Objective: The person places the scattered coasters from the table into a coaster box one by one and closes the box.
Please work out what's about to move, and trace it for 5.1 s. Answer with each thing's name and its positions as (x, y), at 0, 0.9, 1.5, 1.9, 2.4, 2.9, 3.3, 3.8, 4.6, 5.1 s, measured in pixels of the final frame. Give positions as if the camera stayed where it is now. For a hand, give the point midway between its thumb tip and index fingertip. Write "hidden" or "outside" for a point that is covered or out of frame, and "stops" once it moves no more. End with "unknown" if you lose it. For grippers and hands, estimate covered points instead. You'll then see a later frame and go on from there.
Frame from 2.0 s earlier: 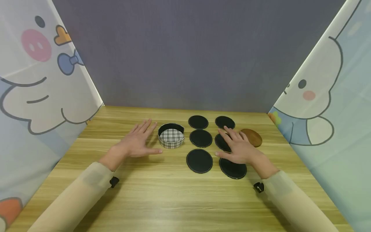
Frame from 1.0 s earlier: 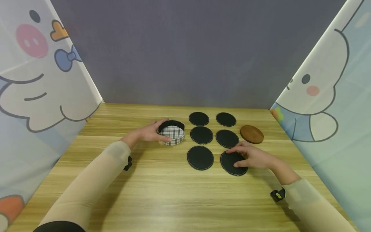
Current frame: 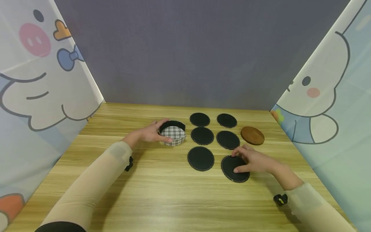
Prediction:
black round coaster: (235, 168) (234, 164) (226, 144) (215, 137) (202, 133) (188, 130) (178, 129) (173, 130) stops
right hand: (234, 167) (234, 169) (224, 148) (213, 141) (198, 134) (184, 132) (174, 132) (169, 133) stops

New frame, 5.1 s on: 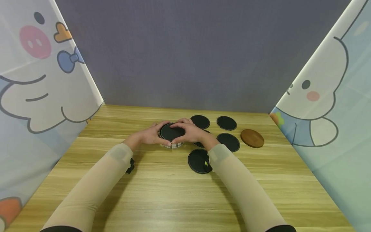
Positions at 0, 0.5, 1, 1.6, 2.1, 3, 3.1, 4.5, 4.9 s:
black round coaster: (200, 161) (200, 161) (200, 161) (201, 162) (196, 165) (195, 164) (195, 165) (194, 146) (188, 139)
right hand: (169, 135) (175, 134) (196, 148) (205, 160) (204, 165) (193, 171) (193, 173) (191, 150) (185, 142)

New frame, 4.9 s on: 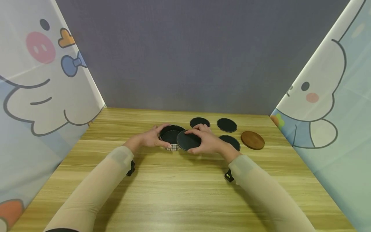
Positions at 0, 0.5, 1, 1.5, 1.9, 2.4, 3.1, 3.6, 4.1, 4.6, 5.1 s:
black round coaster: (189, 140) (181, 135) (175, 134) (173, 134) stops
black round coaster: (230, 142) (230, 142) (230, 142) (230, 142) (230, 142) (230, 142) (230, 142) (229, 145) (230, 145) (231, 148) (231, 151)
right hand: (186, 143) (178, 138) (172, 136) (170, 137) (171, 137) (172, 137) (208, 133) (224, 140) (225, 143) (227, 145) (228, 148)

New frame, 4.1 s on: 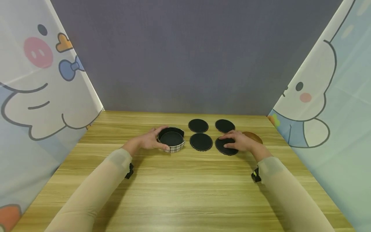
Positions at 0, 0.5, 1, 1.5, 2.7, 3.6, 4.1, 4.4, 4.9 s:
black round coaster: (227, 146) (228, 148) (228, 151) (228, 151) (225, 151) (209, 141) (194, 139) (186, 137) (178, 136)
right hand: (223, 144) (225, 146) (226, 148) (224, 151) (224, 154) (208, 143) (192, 140) (184, 138) (175, 137)

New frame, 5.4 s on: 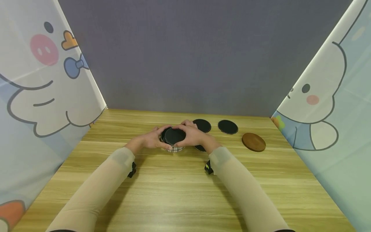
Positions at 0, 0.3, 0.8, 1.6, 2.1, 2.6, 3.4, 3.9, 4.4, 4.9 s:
black round coaster: (201, 148) (201, 148) (201, 148) (201, 148) (201, 148) (201, 148) (206, 144) (208, 147) (212, 152) (213, 152)
right hand: (172, 138) (171, 138) (170, 138) (171, 138) (183, 136) (203, 137) (206, 143) (208, 146) (212, 152) (213, 154)

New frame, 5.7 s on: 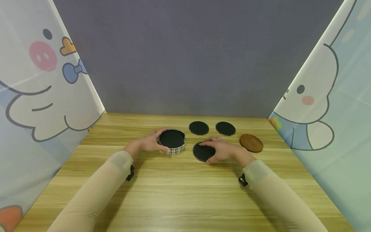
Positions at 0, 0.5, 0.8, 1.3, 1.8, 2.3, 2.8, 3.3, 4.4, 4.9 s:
black round coaster: (205, 151) (205, 152) (204, 149) (199, 143) (195, 140) (188, 138) (178, 138) (173, 138) stops
right hand: (203, 156) (203, 156) (202, 152) (197, 145) (193, 142) (185, 140) (176, 140) (171, 140) stops

